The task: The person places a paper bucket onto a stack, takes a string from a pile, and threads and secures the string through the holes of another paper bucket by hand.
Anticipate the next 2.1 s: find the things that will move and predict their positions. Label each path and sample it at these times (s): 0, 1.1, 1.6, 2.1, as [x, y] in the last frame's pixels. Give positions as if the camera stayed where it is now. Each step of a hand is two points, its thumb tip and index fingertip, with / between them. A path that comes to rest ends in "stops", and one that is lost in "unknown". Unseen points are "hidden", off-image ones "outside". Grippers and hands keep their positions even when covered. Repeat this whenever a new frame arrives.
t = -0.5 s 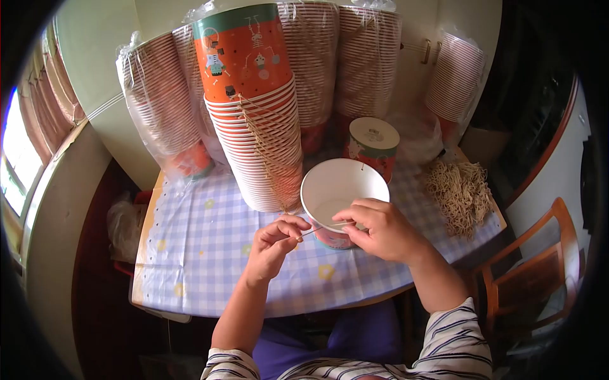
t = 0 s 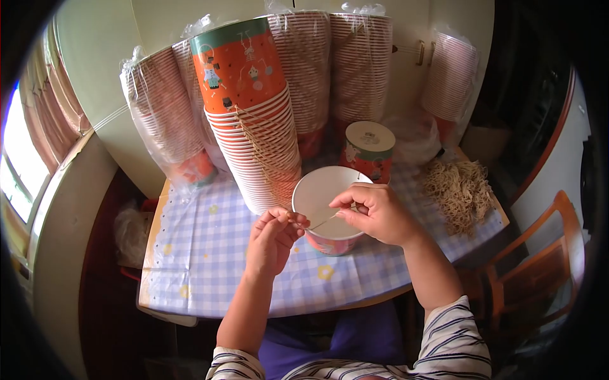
thin beige string: [333, 217] [339, 218] [350, 205] [340, 212]
left hand: [281, 215]/[287, 216] [310, 234]/[315, 233] [308, 237]/[313, 236] [302, 247]/[303, 241]
right hand: [342, 216]/[337, 206] [332, 229]/[334, 223] [321, 243]/[324, 239] [325, 257]/[322, 249]

